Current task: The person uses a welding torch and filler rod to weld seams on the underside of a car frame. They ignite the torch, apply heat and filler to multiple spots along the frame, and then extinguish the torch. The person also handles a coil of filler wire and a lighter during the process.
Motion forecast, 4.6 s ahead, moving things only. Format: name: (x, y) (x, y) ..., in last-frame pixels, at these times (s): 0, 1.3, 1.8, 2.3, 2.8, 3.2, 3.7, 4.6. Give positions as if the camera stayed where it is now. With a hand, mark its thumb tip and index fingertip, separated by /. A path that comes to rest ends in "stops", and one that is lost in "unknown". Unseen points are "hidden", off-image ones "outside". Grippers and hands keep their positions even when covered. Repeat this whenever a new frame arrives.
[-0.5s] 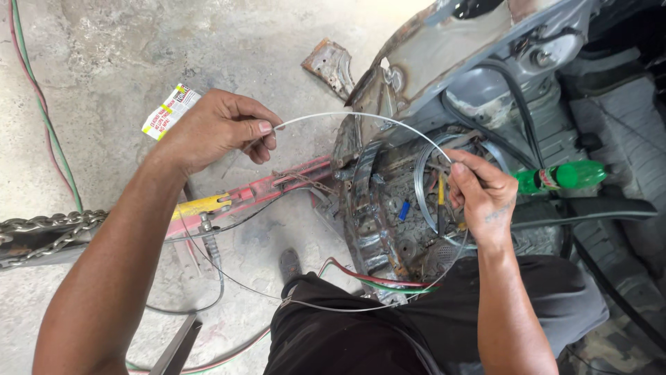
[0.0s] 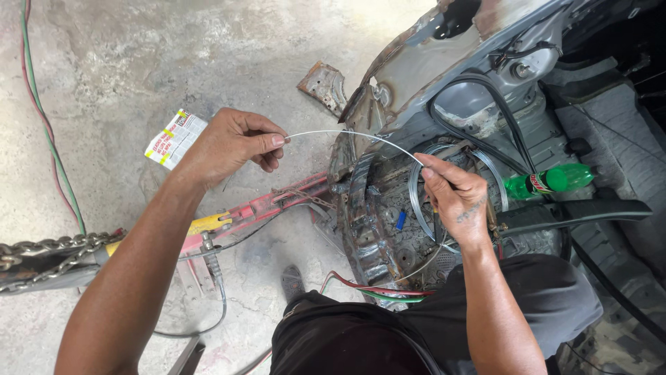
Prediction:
length of thin silver filler wire: (354, 132) (335, 184) (329, 168) (285, 151) (326, 185) (327, 180) (289, 157) (333, 174)
left hand: (280, 140)/(285, 141) (321, 189)/(327, 174) (311, 166)/(312, 166) (237, 112)/(254, 109) (315, 193)/(323, 172) (308, 173)/(311, 174) (244, 113)/(259, 114) (321, 177)/(314, 173)
right hand: (425, 172)/(421, 155) (365, 208)/(356, 192) (359, 186)/(352, 173) (323, 207)/(316, 198) (347, 198)/(339, 192) (347, 189)/(339, 183) (327, 212)/(318, 205) (351, 183)/(342, 176)

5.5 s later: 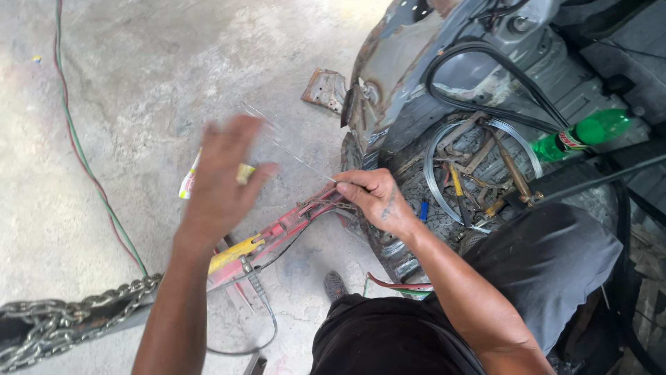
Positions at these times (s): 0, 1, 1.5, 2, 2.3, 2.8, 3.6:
length of thin silver filler wire: (291, 154) (276, 157) (302, 170) (340, 196) (335, 154) (320, 178) (332, 182)
left hand: (267, 166)/(254, 124) (217, 115)/(243, 112) (277, 155)/(268, 125) (321, 193)/(320, 200) (289, 148)/(299, 153) (281, 142)/(294, 145) (285, 169)/(297, 167)
right hand: (339, 186)/(331, 183) (312, 214)/(304, 214) (354, 188)/(344, 183) (370, 183)/(365, 176) (394, 188)/(391, 194) (345, 228)/(339, 233) (399, 218)/(394, 211)

